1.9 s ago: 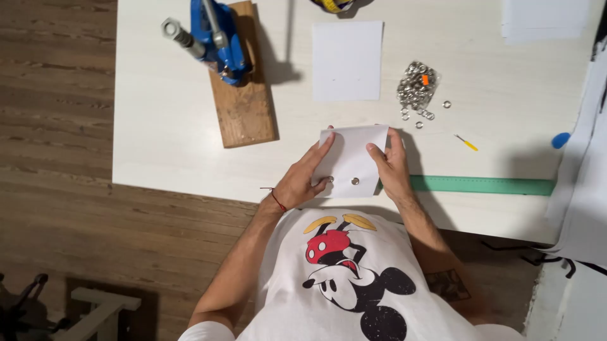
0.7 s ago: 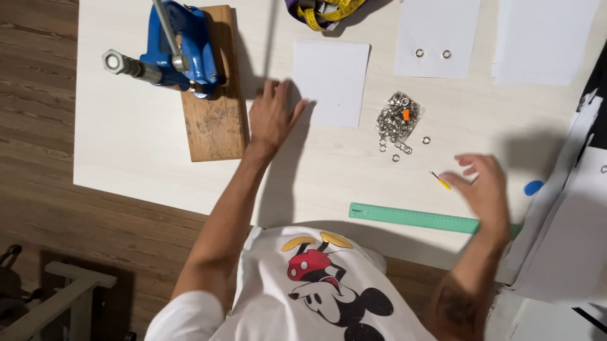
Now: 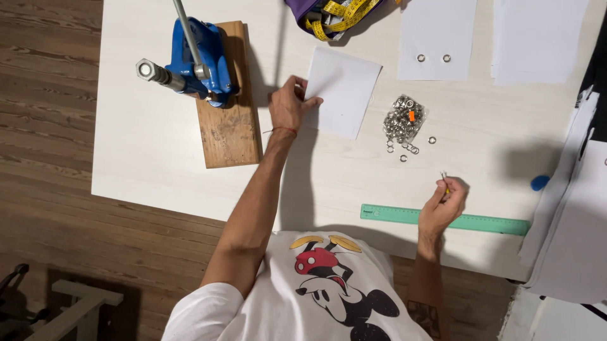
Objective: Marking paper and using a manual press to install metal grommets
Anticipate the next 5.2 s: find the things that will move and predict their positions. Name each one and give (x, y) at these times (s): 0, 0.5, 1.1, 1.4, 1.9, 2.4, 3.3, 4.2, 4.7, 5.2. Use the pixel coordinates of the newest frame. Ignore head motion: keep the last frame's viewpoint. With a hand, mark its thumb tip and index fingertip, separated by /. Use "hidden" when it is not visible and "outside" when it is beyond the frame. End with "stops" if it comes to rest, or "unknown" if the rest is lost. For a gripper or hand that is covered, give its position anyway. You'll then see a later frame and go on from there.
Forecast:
white square sheet with two marks: (340, 93) (313, 150) (312, 157) stops
yellow-handled seam ripper: (446, 185) (352, 172) (314, 179) (313, 178) (314, 177) (312, 178) (309, 179) (313, 186) stops
small stack of white marked sheets: (340, 94) (329, 112) stops
left hand: (321, 103)/(306, 88) (290, 159)/(288, 148) (301, 186)/(294, 176) (301, 185)/(295, 177) (300, 184)/(293, 176) (296, 185)/(290, 179) (301, 189)/(291, 170) stops
right hand: (445, 178)/(447, 176) (343, 174)/(343, 167) (308, 180)/(307, 175) (308, 178)/(306, 174) (309, 177)/(307, 175) (307, 179)/(305, 175) (306, 178)/(303, 176) (304, 185)/(306, 183) stops

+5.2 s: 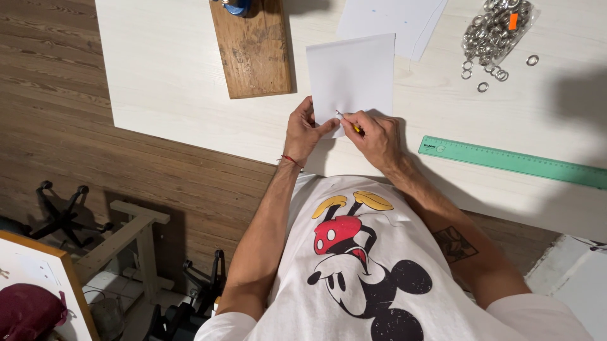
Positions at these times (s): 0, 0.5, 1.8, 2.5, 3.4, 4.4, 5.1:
yellow-handled seam ripper: (352, 124) (354, 120) (345, 107) (346, 107) (345, 108) (352, 108) (355, 116)
left hand: (338, 124)/(328, 102) (340, 125)/(331, 105) (333, 113)/(337, 108) (338, 112)/(337, 112) (337, 113)/(336, 111) (324, 112)/(324, 107) (327, 110)/(327, 105)
right hand: (346, 117)/(349, 121) (346, 117)/(345, 114) (345, 107)/(342, 109) (344, 106)/(343, 110) (343, 107)/(343, 113) (348, 109)/(347, 108) (349, 120)/(347, 117)

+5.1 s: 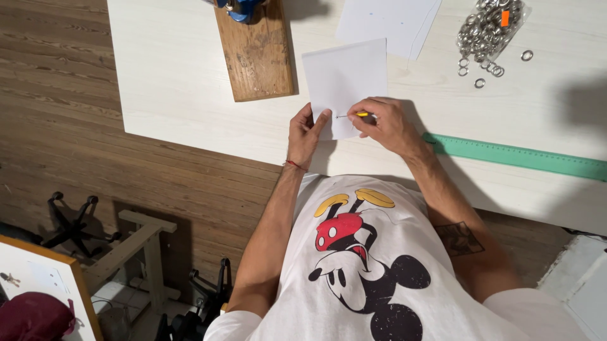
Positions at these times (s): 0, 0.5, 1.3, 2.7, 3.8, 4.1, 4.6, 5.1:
yellow-handled seam ripper: (356, 115) (354, 115) (353, 115) (370, 106) (382, 112) stops
left hand: (329, 111)/(329, 106) (330, 107)/(331, 100) (327, 109)/(328, 106) (351, 119)/(342, 112) (366, 113)/(349, 116) (365, 114)/(348, 112) (366, 111)/(348, 110) (371, 114)/(350, 115)
right hand: (350, 119)/(348, 116) (347, 116)/(348, 116) (346, 114)/(347, 114) (366, 105)/(363, 107) (377, 113)/(377, 111) (376, 113)/(376, 110) (371, 115)/(371, 111) (375, 116)/(371, 115)

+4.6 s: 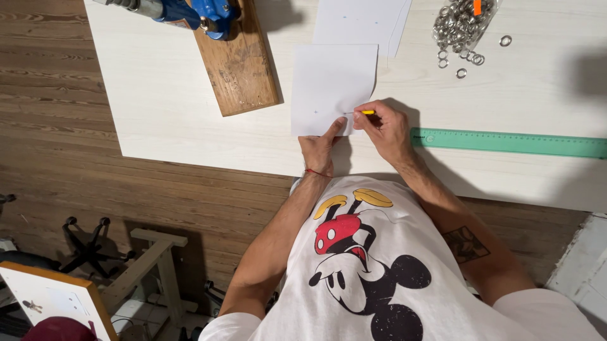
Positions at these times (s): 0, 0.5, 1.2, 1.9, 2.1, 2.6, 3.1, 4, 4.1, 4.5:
yellow-handled seam ripper: (361, 113) (366, 115) (361, 115) (360, 123) (359, 122) (359, 126) (359, 125) (362, 115) (361, 109) (354, 105)

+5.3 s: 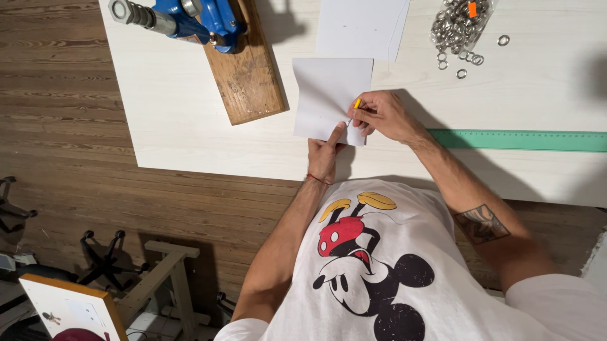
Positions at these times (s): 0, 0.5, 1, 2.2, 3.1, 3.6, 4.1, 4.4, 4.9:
yellow-handled seam ripper: (354, 111) (360, 113) (361, 114) (360, 119) (362, 123) stops
left hand: (346, 122)/(335, 125) (349, 119)/(333, 114) (352, 117)/(333, 112) (354, 119)/(336, 117) (351, 122)/(337, 117) (355, 119)/(340, 114) (354, 121)/(338, 115) stops
right hand: (349, 113)/(351, 115) (356, 115)/(357, 111) (355, 115)/(358, 113) (353, 119)/(354, 116) (356, 124)/(359, 120) (353, 121)/(355, 120) (356, 123)/(359, 120) stops

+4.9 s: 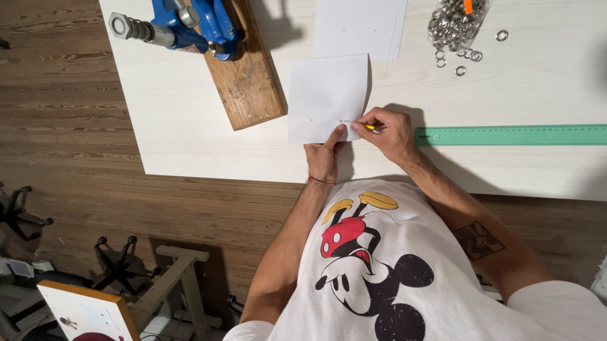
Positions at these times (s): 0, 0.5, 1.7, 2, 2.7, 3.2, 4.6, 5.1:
white square sheet with two marks: (327, 99) (330, 99) (326, 97) (320, 94) (327, 95) (327, 105) (339, 158) (345, 155)
yellow-handled seam ripper: (362, 125) (360, 122) (431, 103) stops
left hand: (351, 119)/(332, 114) (351, 124)/(336, 118) (310, 129)/(318, 141) (288, 120)/(284, 117) (301, 122)/(298, 117) (304, 130)/(293, 116) (280, 164)/(291, 169) (280, 178)/(267, 170)
right hand: (355, 125)/(358, 123) (351, 124)/(355, 121) (362, 134)/(365, 115) (310, 125)/(303, 113) (318, 133)/(309, 124) (318, 154)/(324, 145) (353, 212)/(333, 190) (331, 192)/(316, 189)

